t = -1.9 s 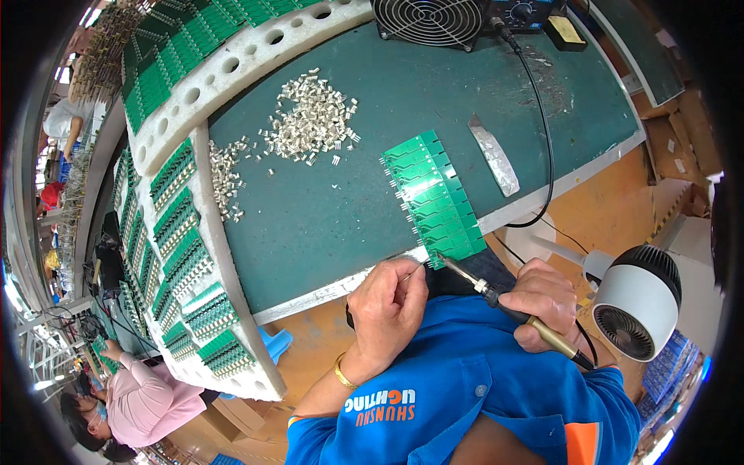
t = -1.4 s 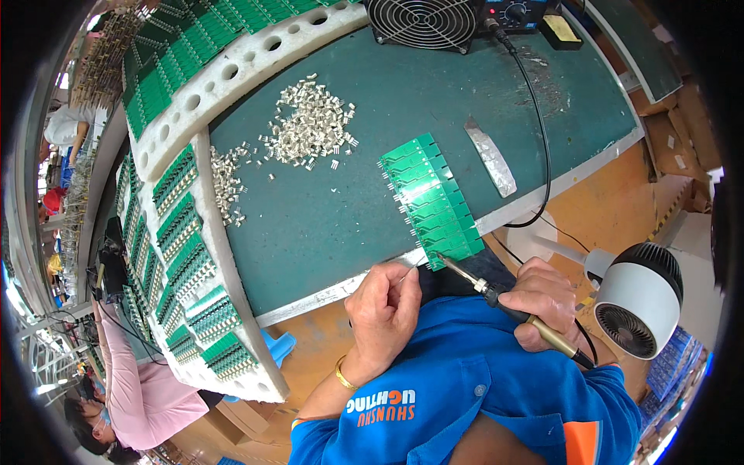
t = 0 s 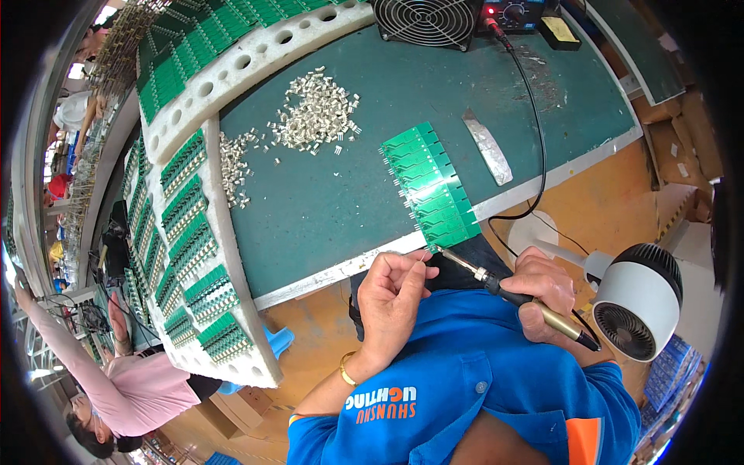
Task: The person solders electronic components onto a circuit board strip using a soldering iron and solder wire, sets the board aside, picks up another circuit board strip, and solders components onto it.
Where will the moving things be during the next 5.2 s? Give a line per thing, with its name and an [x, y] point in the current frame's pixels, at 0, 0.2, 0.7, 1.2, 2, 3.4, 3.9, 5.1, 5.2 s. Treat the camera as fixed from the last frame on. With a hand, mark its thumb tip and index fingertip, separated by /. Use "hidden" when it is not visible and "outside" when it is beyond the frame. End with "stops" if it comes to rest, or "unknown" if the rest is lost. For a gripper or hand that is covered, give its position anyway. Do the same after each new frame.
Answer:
soldering iron: [513, 295] [513, 292] [509, 289] [508, 291] [508, 291] [509, 297] [508, 301] [610, 40] [593, 13]
solder wire: [423, 260] [424, 258] [425, 258] [425, 258] [428, 255] [431, 256] [433, 257] [408, 270] [405, 269]
left hand: [418, 264]/[419, 264] [419, 262]/[419, 262] [420, 262]/[421, 264] [420, 262]/[422, 264] [424, 260]/[425, 262] [427, 260]/[426, 263] [430, 260]/[429, 262] [417, 274]/[403, 268] [417, 273]/[402, 266]
right hand: [516, 316]/[505, 285] [514, 313]/[506, 282] [506, 308]/[501, 280] [504, 309]/[500, 282] [506, 312]/[502, 284] [505, 324]/[503, 290] [505, 328]/[502, 294] [609, 34]/[605, 26] [580, 3]/[581, 1]

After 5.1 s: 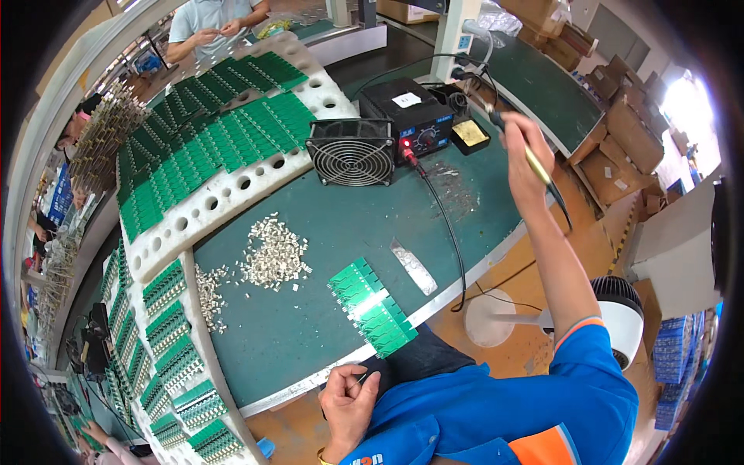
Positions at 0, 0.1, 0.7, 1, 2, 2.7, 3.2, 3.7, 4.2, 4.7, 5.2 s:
soldering iron: [509, 133] [495, 109] [460, 363] [454, 372] [457, 371] [421, 332] [416, 327] [411, 335] [415, 337] [429, 344] [431, 342]
solder wire: [367, 373] [364, 373] [375, 371] [375, 362] [372, 362] [374, 365] [376, 364] [371, 361] [359, 361] stops
green circuit board strip: [372, 307] [372, 307] [372, 307] [372, 307] [372, 307] [370, 306] [370, 306] [366, 310] [362, 306] stops
left hand: [376, 375]/[363, 372] [375, 374]/[362, 370] [383, 367]/[380, 358] [381, 356]/[390, 352] [380, 357]/[390, 354] [389, 361]/[391, 349] [396, 361]/[392, 344] [393, 356]/[385, 341] [378, 354]/[369, 341] [372, 354]/[364, 340] [372, 353]/[366, 340]
right hand: [508, 127]/[505, 120] [483, 105]/[484, 100] [461, 368]/[459, 357] [452, 382]/[449, 367] [454, 383]/[455, 370] [416, 356]/[411, 345] [412, 344]/[404, 339] [404, 350]/[401, 348] [408, 364]/[408, 349] [442, 346]/[426, 345] [440, 344]/[428, 343]

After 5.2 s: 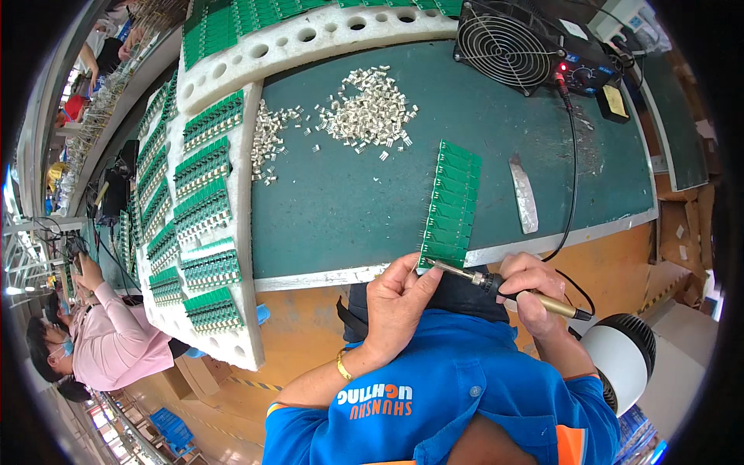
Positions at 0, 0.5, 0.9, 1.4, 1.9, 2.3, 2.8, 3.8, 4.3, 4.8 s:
soldering iron: [506, 288] [514, 284] [523, 277] [527, 259] [546, 232] [547, 234] [547, 235] [558, 226] [566, 229] [569, 227]
solder wire: [415, 267] [415, 266] [409, 267] [403, 266] hidden hidden hidden [354, 152] [402, 60] [390, 45]
green circuit board strip: [451, 205] [451, 204] [452, 208] [452, 211] [455, 210] [454, 206] [457, 203] outside outside outside
left hand: [436, 268]/[433, 250] [436, 267]/[434, 249] [432, 266]/[431, 249] [421, 263]/[426, 254] [415, 258]/[420, 258] [410, 262]/[415, 255] [407, 261]/[412, 256] outside outside outside
right hand: [513, 295]/[503, 287] [519, 294]/[512, 279] [539, 285]/[524, 272] [554, 265]/[530, 252] [573, 238]/[547, 222] [574, 240]/[548, 226] [574, 244]/[548, 228] [585, 228]/[559, 218] [594, 234]/[569, 224] [597, 231]/[573, 222]

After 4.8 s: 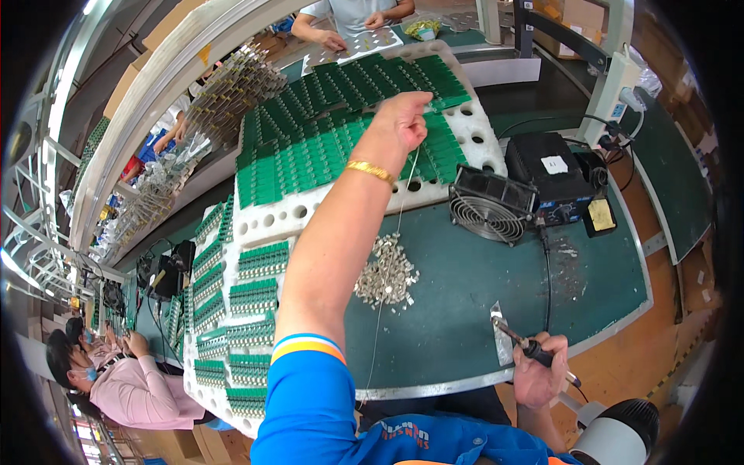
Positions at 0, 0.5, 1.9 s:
soldering iron: [541, 353] [526, 355] [630, 365]
solder wire: [402, 209] hidden [542, 377]
green circuit board strip: [443, 84] hidden [420, 127]
left hand: [431, 92]/[424, 99] [433, 364]/[452, 325] [358, 431]/[362, 431]
right hand: [565, 354]/[545, 348] [525, 384]/[530, 354] [599, 374]/[618, 378]

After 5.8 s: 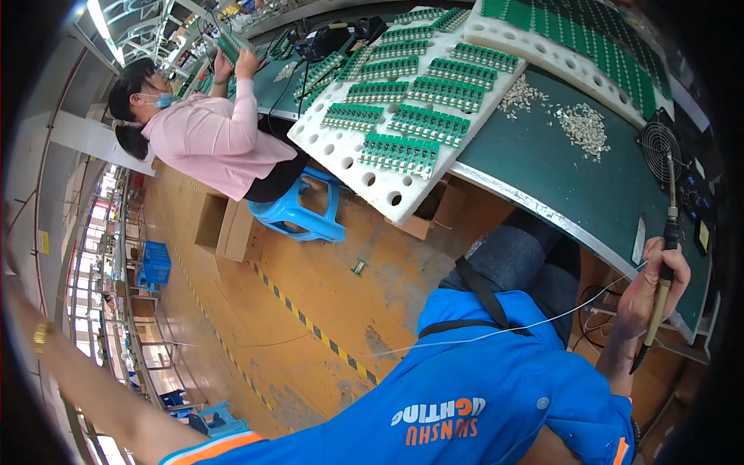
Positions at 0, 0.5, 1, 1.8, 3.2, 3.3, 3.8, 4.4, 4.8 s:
soldering iron: [670, 250] [607, 229] [583, 243] [551, 209] [564, 221] [565, 222] [608, 232] [598, 223] [585, 218]
solder wire: [511, 330] [564, 262] [545, 248] hidden hidden hidden [493, 167] [503, 175] [496, 179]
green circuit board strip: [399, 153] [399, 153] [399, 153] [399, 153] [384, 154] [383, 152] [538, 195] [544, 193] [546, 191]
left hand: [22, 220]/[20, 217] [364, 307]/[362, 291] [518, 263]/[526, 271] [360, 180]/[348, 153] [340, 158]/[350, 149] [340, 157]/[349, 148] [514, 195]/[517, 202] [532, 201]/[530, 202] [522, 205]/[521, 201]
right hand: [656, 260]/[666, 251] [593, 239]/[601, 236] [563, 260]/[576, 255] [535, 227]/[540, 217] [548, 232]/[555, 221] [549, 233]/[557, 220] [587, 241]/[597, 231] [583, 232]/[589, 225] [567, 228]/[575, 214]

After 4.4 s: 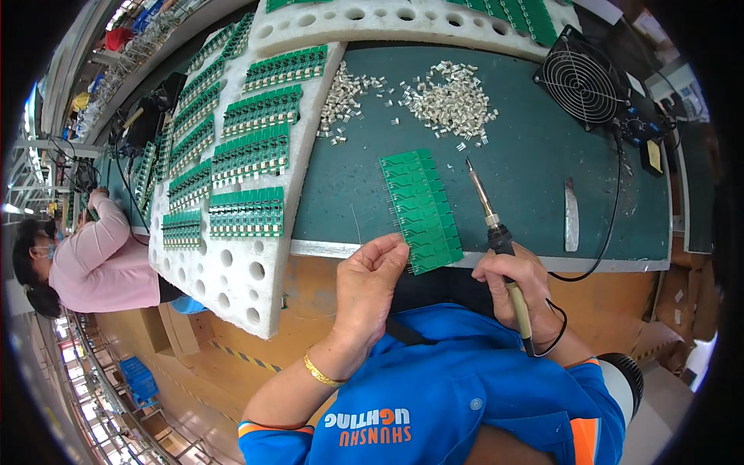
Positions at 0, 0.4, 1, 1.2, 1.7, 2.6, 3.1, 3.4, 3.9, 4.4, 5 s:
soldering iron: [503, 250] [483, 246] [463, 222] [455, 201] [451, 203] [446, 201] [444, 206] [445, 211] [449, 213] stops
solder wire: [356, 224] [350, 233] [374, 208] [364, 184] [373, 182] [378, 182] [378, 185] [379, 187] stops
left hand: [404, 244]/[406, 236] [392, 256]/[392, 240] [357, 230]/[366, 232] [351, 203]/[352, 204] [364, 197]/[364, 198] [367, 198]/[367, 200] [371, 199]/[369, 201] [372, 200]/[370, 201] [372, 199]/[370, 200] [370, 205]/[367, 208] [374, 202]/[369, 207]
right hand: [484, 267]/[489, 262] [461, 263]/[465, 254] [460, 272]/[462, 220] [453, 230]/[455, 192] [439, 207]/[443, 196] [434, 206]/[438, 194] [430, 216]/[439, 198] [430, 224]/[440, 202] unknown

